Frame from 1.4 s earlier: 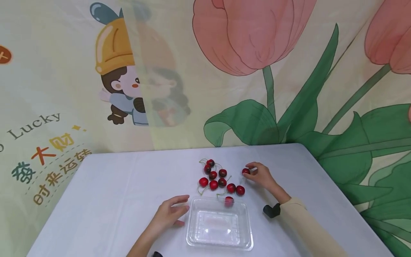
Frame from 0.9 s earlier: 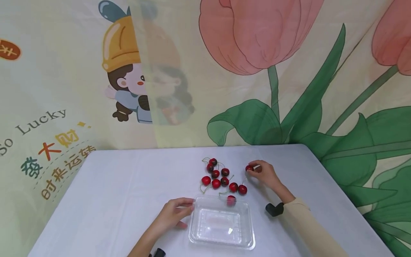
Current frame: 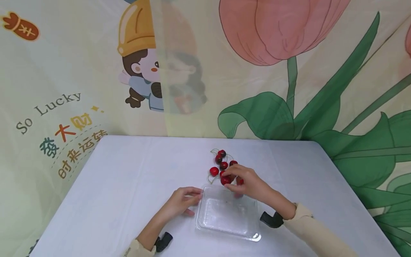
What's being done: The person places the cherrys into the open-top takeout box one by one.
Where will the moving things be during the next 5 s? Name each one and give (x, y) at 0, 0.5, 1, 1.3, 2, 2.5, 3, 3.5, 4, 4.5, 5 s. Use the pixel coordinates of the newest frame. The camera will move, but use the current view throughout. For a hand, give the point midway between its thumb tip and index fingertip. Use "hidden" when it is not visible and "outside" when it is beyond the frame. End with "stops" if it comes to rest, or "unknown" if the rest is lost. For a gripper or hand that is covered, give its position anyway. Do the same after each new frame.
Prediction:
single red cherry: (225, 180) (213, 201) stops
single red cherry: (250, 182) (250, 182) (250, 182) (250, 182) (250, 182) (250, 183) (251, 181) (253, 176) (242, 178) (218, 196) (214, 211)
right hand: (223, 184) (209, 206) (207, 210) (207, 209) (245, 177) (249, 184) (249, 184) (252, 179) (241, 182) (218, 202) (212, 215)

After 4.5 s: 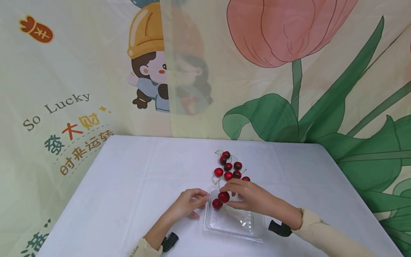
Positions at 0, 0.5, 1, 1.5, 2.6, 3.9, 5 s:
single red cherry: (223, 196) (218, 211) (216, 213) stops
pair of cherries joined by stems: (245, 181) (245, 181) (245, 181) (245, 181) (245, 181) (249, 186) (254, 178)
right hand: (223, 202) (217, 215) (213, 217) (212, 219) (244, 180) (248, 180) (257, 172)

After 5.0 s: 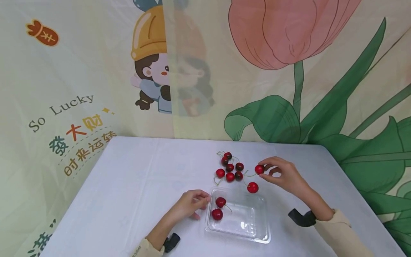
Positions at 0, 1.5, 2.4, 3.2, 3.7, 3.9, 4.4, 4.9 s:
pair of cherries joined by stems: (256, 178) (237, 219) (241, 217) stops
single dark red cherry: (239, 176) (239, 176) (239, 176) (239, 176) (239, 176) (240, 177) (243, 175) (240, 188)
right hand: (259, 173) (231, 217) (234, 211) (242, 179) (238, 178) (238, 179) (241, 179) (238, 193)

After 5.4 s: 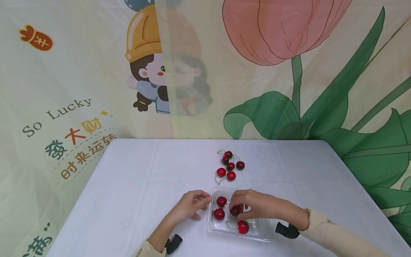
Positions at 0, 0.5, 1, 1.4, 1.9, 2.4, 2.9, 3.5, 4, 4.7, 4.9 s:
single dark red cherry: (235, 211) (233, 222) stops
pair of cherries joined by stems: (236, 166) (236, 166) (236, 166) (236, 166) (236, 166) (236, 166) (236, 166) (241, 166) (247, 165) (244, 176) (237, 193)
right hand: (232, 218) (228, 230) (228, 230) (231, 205) (240, 173) (242, 165) (239, 170) (246, 167) (252, 165) (251, 177) (243, 192)

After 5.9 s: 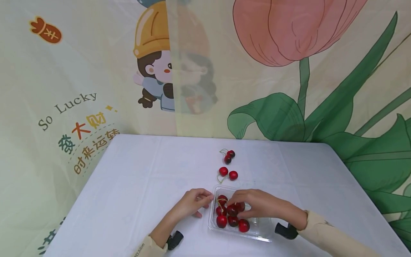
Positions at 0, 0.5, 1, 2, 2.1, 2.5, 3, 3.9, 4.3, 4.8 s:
pair of bright red cherries joined by stems: (228, 173) (228, 173) (228, 173) (228, 174) (228, 175) (230, 175) (232, 175) (240, 180) (240, 190) (239, 202)
right hand: (230, 214) (230, 214) (233, 204) (231, 183) (231, 183) (233, 182) (234, 182) (244, 188) (245, 200) (244, 211)

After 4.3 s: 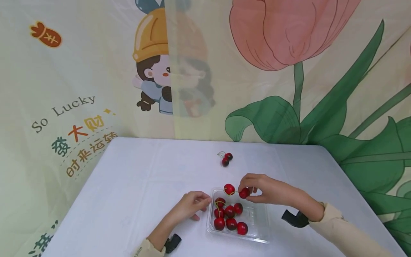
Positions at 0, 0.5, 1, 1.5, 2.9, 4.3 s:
pair of bright red cherries joined by stems: (237, 191) (237, 202) (237, 204) (238, 204) stops
right hand: (243, 200) (241, 212) (242, 214) (243, 214) (235, 160) (230, 160)

